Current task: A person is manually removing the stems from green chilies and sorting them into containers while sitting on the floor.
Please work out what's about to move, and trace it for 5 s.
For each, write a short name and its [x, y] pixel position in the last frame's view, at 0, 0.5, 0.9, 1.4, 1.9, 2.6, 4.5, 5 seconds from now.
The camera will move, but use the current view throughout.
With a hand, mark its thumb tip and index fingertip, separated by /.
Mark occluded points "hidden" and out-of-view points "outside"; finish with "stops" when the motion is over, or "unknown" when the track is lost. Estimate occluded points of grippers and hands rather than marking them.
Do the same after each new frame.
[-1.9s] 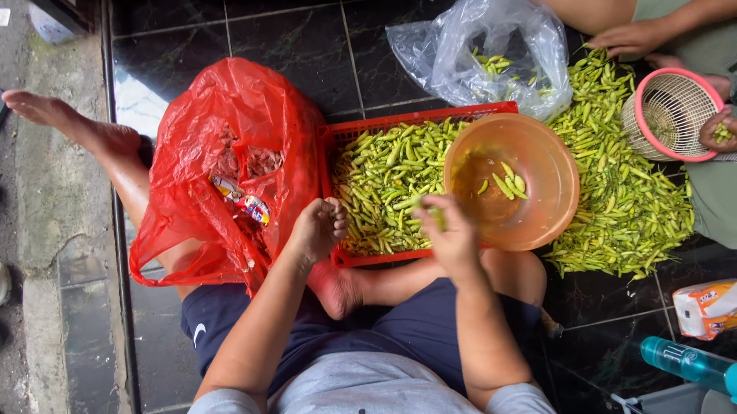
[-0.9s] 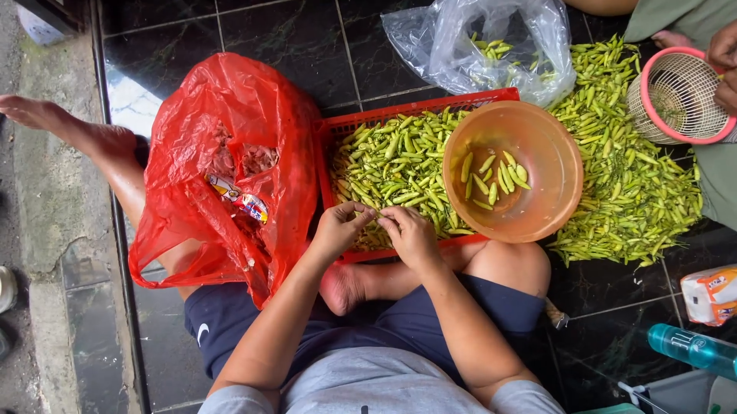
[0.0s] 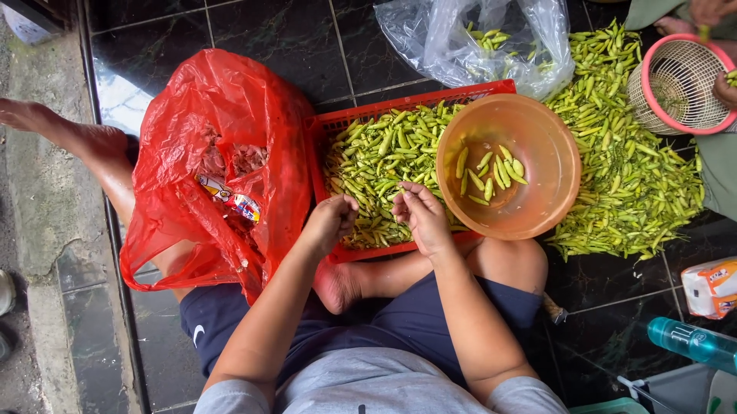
handful of green chilies: [403, 193] [382, 208] [382, 216] [391, 214] [384, 219] [376, 223] hidden hidden
left hand: [349, 207]/[356, 205] [369, 213]/[368, 224] [376, 226]/[376, 227] [341, 214]/[345, 219] [379, 231]/[377, 235] [369, 219]/[369, 225] [350, 229]/[351, 212] [393, 217]/[384, 217]
right hand: [408, 194]/[401, 185] [388, 203]/[387, 202] [386, 207]/[384, 207] [394, 205]/[391, 207] [391, 210]/[387, 210] [377, 225]/[377, 220] unknown

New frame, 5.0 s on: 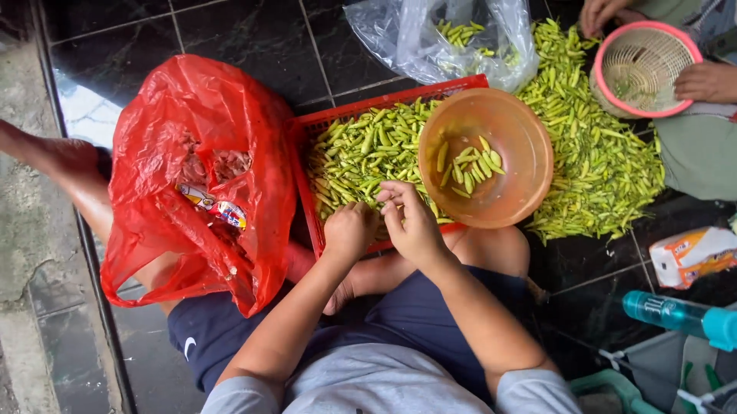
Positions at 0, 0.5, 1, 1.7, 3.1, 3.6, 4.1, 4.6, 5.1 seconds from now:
handful of green chilies: hidden [373, 202] [381, 195] hidden [395, 196] [386, 194] [377, 192] [373, 197] [368, 209]
left hand: [374, 217]/[365, 217] [362, 217]/[363, 218] [352, 216]/[357, 211] [367, 198]/[360, 196] [341, 194]/[348, 191] [346, 191]/[354, 199] [360, 205]/[368, 209] [364, 212]/[369, 213] [365, 231]/[366, 235]
right hand: [385, 205]/[383, 186] [372, 202]/[371, 194] [386, 191]/[382, 184] [390, 186]/[389, 183] [396, 177]/[397, 182] [368, 192]/[370, 181] [377, 191]/[375, 192] [375, 191]/[373, 193] [368, 201]/[367, 201]

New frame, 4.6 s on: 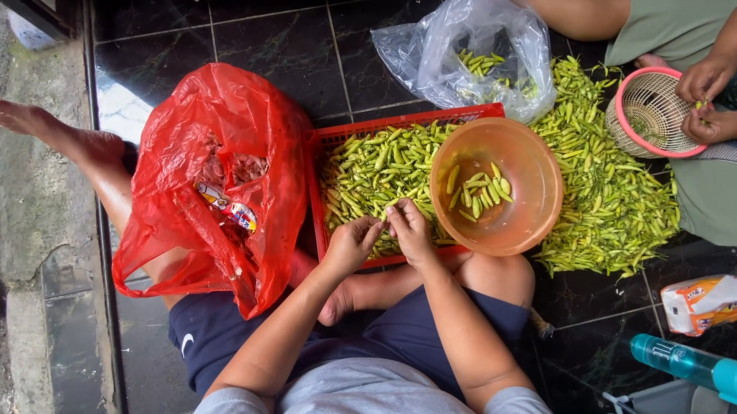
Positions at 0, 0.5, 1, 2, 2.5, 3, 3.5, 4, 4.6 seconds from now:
handful of green chilies: [388, 213] [382, 224] [383, 222] [385, 220] [401, 222] [407, 217] [387, 220] [405, 218] [406, 218]
left hand: [378, 226]/[382, 228] [378, 245]/[378, 249] [348, 223]/[350, 233] [373, 228]/[373, 232] [345, 227]/[352, 222] [366, 199]/[362, 199] [375, 215]/[371, 218] [355, 211]/[361, 213] [373, 219]/[373, 219]
right hand: [390, 207]/[388, 209] [383, 216]/[381, 216] [394, 196]/[391, 195] [380, 214]/[383, 215] [399, 213]/[398, 205] [405, 200]/[403, 202] [387, 206]/[383, 204] [404, 197]/[401, 200] [405, 196]/[401, 203]

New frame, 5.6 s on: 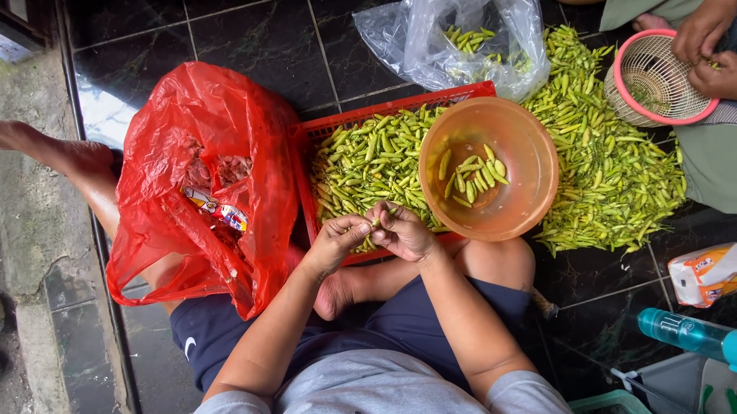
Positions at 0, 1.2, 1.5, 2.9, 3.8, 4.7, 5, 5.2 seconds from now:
handful of green chilies: [377, 223] [381, 220] [382, 219] hidden [349, 214] [368, 221] [377, 209] [381, 211]
left hand: [371, 225]/[375, 224] [315, 220]/[321, 223] [338, 214]/[345, 215] [327, 218]/[324, 221] [342, 208]/[337, 213] [354, 207]/[357, 207] [365, 219]/[364, 219] [367, 221]/[365, 218]
right hand: [380, 210]/[379, 214] [364, 211]/[372, 209] [365, 220]/[373, 215] [358, 211]/[366, 203] [353, 219]/[355, 212] [365, 206]/[365, 214] stops

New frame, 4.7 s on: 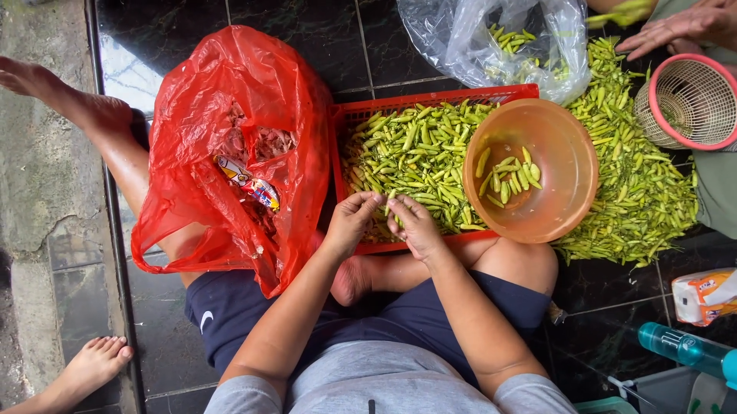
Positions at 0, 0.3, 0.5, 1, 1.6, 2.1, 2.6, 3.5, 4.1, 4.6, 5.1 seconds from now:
handful of green chilies: [393, 214] [402, 203] [405, 205] [413, 207] hidden hidden hidden [414, 213] [411, 207] [496, 176] [504, 182]
left hand: [380, 198]/[382, 198] [388, 211]/[386, 211] [390, 213]/[388, 211] [363, 202]/[367, 204] [371, 210]/[379, 215] [392, 205]/[389, 212] [387, 202]/[385, 213] [357, 199]/[358, 200] [382, 202]/[387, 208] [377, 200]/[385, 207] [373, 199]/[385, 206]
right hand: [391, 198]/[390, 207] [391, 202]/[391, 200] [393, 201]/[393, 203] [416, 192]/[408, 194] [400, 217]/[393, 213] [396, 213]/[397, 206] [395, 212]/[398, 205] [408, 196]/[402, 197] [400, 201]/[399, 201] [491, 173]/[487, 163] [451, 189]/[454, 182]

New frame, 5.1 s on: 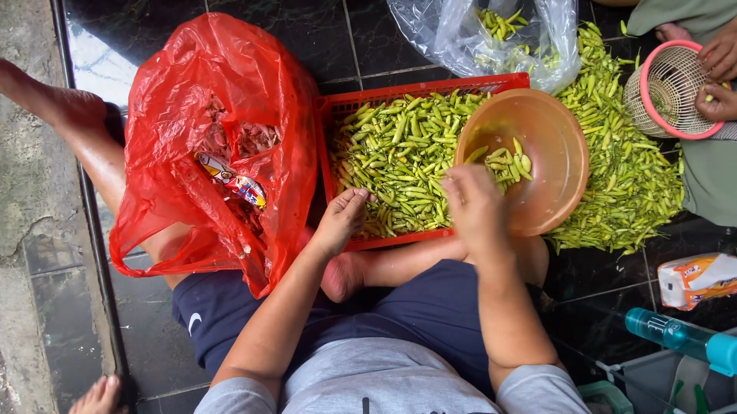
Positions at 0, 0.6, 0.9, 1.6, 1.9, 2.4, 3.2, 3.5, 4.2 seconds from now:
handful of green chilies: hidden hidden [404, 201] [388, 202] [397, 202] [424, 193] hidden hidden [413, 202]
left hand: [364, 191]/[376, 199] [374, 197]/[377, 204] [380, 194]/[375, 197] [373, 198]/[372, 208] [366, 194]/[368, 204] [360, 187]/[359, 205] [353, 196]/[350, 205] [359, 202]/[363, 203] [367, 187]/[375, 190]
right hand: [444, 180]/[447, 173] [411, 202]/[408, 188] [399, 206]/[404, 182] [395, 204]/[392, 194] [399, 196]/[393, 193] [422, 182]/[420, 178] [387, 207]/[394, 192] [393, 209]/[395, 191] [408, 195]/[408, 183]

